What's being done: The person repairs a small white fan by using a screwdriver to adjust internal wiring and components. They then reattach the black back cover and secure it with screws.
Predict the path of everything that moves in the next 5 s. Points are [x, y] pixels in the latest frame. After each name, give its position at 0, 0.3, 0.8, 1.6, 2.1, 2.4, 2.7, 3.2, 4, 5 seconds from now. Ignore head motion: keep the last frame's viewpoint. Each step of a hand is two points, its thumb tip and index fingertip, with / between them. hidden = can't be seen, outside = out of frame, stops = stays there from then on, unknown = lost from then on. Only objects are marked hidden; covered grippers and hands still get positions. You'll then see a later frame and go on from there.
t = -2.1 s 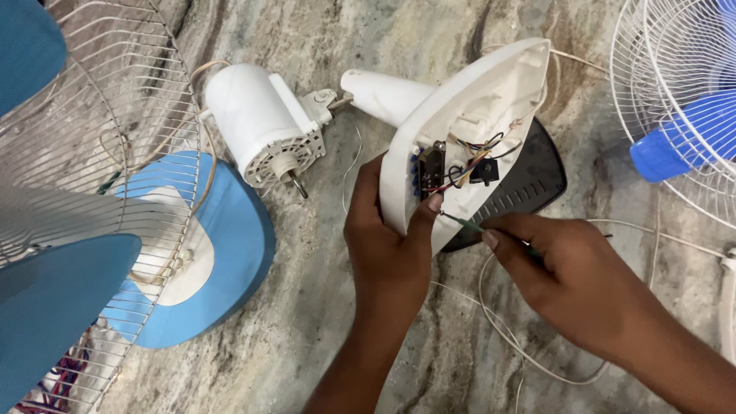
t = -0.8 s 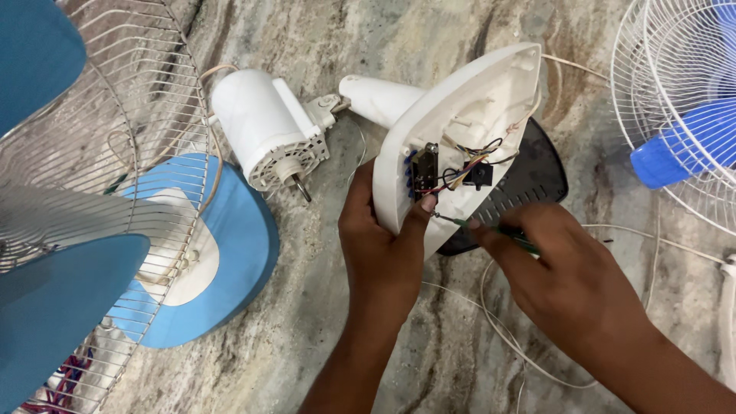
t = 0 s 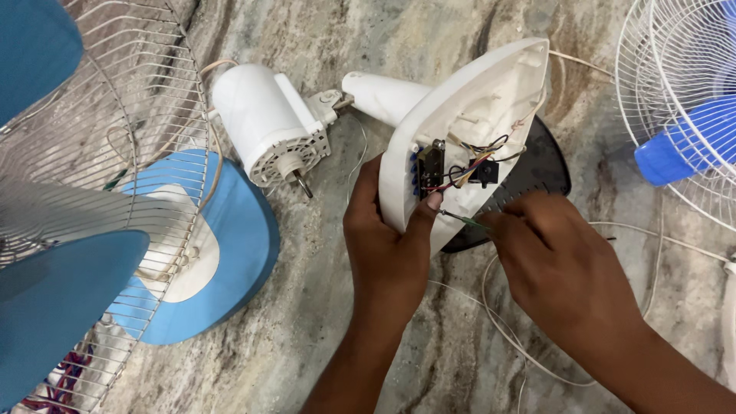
white fan base housing: [462, 140] [462, 141] [463, 140] [475, 142] [465, 150] [458, 157] [446, 152] [433, 163] [432, 157] [419, 126]
green screwdriver: [474, 225] [474, 228] [469, 223] [498, 296] hidden hidden hidden hidden hidden [540, 228]
left hand: [439, 195]/[409, 155] [436, 195]/[409, 155] [438, 195]/[410, 155] [452, 205]/[424, 173] [446, 202]/[418, 170] [443, 210]/[410, 175] [431, 219]/[391, 187] [420, 236]/[380, 206] [414, 231]/[388, 200] [398, 213]/[368, 190]

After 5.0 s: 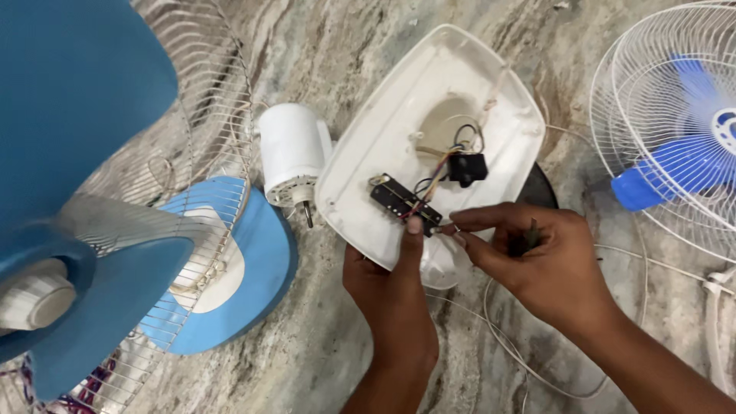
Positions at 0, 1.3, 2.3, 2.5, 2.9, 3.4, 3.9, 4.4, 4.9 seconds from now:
white fan base housing: [431, 155] [456, 165] [453, 171] [456, 167] [439, 161] [438, 157] [425, 157] stops
green screwdriver: [530, 238] [523, 233] [518, 230] [520, 228] [521, 241] [517, 231] [512, 219] [455, 236] [449, 233]
small metal screw: [447, 230] [459, 243] [460, 246] [460, 246] [456, 239] [447, 234] [426, 225] stops
left hand: [414, 222]/[389, 206] [438, 233]/[417, 223] [438, 239]/[416, 224] [439, 239]/[417, 225] [421, 230]/[399, 215] [429, 228]/[401, 210] [414, 222]/[386, 205] [413, 221]/[387, 203] [417, 222]/[392, 203]
right hand: [473, 244]/[463, 224] [474, 254]/[473, 238] [472, 252]/[474, 245] [472, 255]/[475, 242] [463, 253]/[471, 235] [462, 248]/[460, 229] [513, 245]/[491, 198] [478, 260]/[465, 235] [470, 260]/[458, 234]

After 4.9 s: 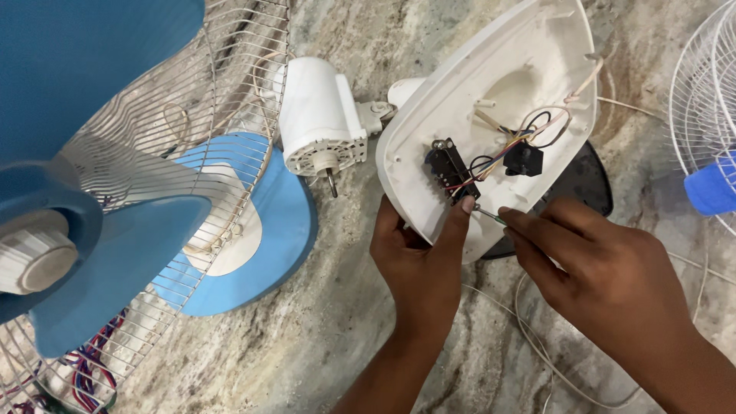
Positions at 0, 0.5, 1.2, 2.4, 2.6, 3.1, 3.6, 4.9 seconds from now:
white fan base housing: [488, 127] [501, 134] [496, 133] [494, 132] [494, 134] [491, 130] [498, 138] [494, 133]
green screwdriver: [499, 219] [500, 227] [492, 218] [514, 229] [501, 225] [497, 215] stops

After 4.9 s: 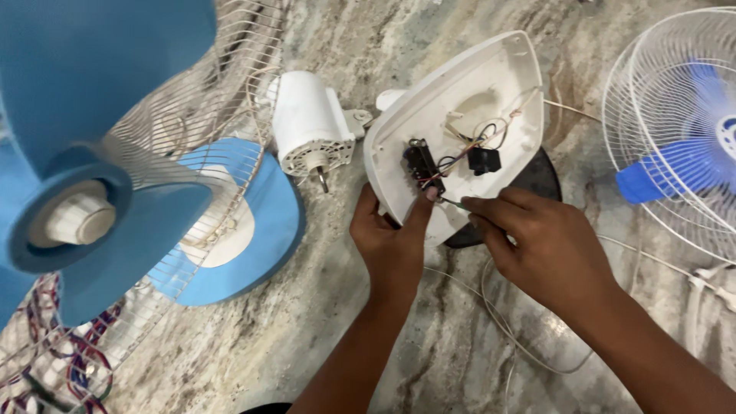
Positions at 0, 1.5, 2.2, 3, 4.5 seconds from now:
green screwdriver: [460, 206] [487, 215] [461, 207] [468, 218] [459, 207]
right hand: [480, 226]/[467, 208] [487, 228]/[484, 209] [485, 225]/[480, 212] [475, 231]/[472, 214] [479, 223]/[488, 222]

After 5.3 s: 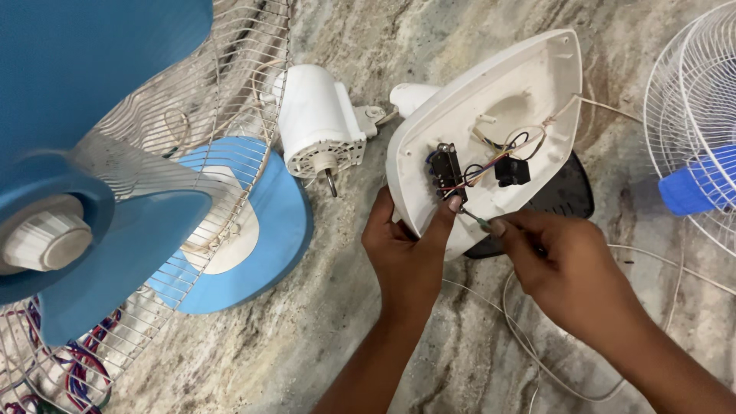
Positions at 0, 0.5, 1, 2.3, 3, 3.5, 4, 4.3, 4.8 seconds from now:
green screwdriver: [485, 225] [481, 221] [498, 241] [496, 234] [483, 227] [500, 240] [474, 221] [499, 238] [476, 219]
right hand: [495, 233]/[494, 231] [498, 244]/[501, 235] [481, 248]/[478, 234] [495, 245]/[494, 228] [492, 245]/[489, 226] [491, 251]/[494, 231] [485, 244]/[491, 231] [492, 241]/[488, 224] [493, 228]/[482, 234]

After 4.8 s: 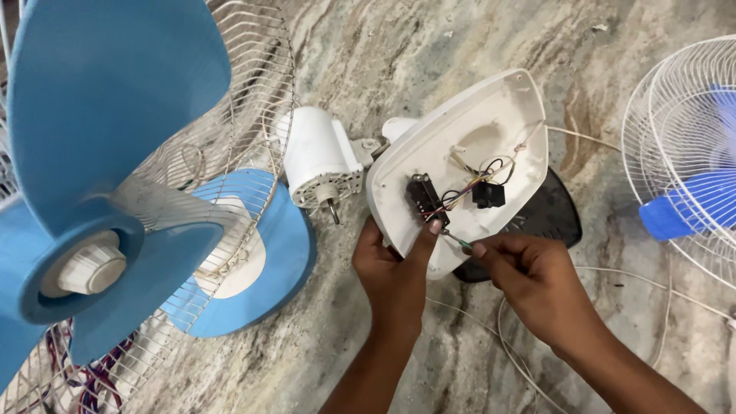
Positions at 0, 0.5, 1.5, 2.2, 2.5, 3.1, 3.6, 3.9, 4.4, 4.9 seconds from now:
white fan base housing: [458, 170] [471, 188] [504, 196] [486, 198] [488, 201] [486, 205] stops
green screwdriver: [466, 245] [519, 239] [521, 237] [536, 229] [538, 231] [532, 232] [500, 230] [501, 224] [496, 225] [498, 230]
left hand: [435, 225]/[412, 203] [414, 221]/[422, 213] [459, 243]/[452, 226] [449, 232]/[434, 210] [450, 234]/[430, 203] [452, 236]/[427, 196] [452, 237]/[425, 195] [454, 234]/[436, 203] [454, 234]/[435, 202] [458, 238]/[441, 206]
right hand: [482, 253]/[472, 258] [492, 246]/[492, 228] [478, 246]/[487, 218] [526, 234]/[511, 209] [524, 237]/[517, 210] [524, 238]/[517, 221] [511, 251]/[509, 243] [515, 248]/[514, 225] [508, 237]/[493, 255] [514, 252]/[505, 234]

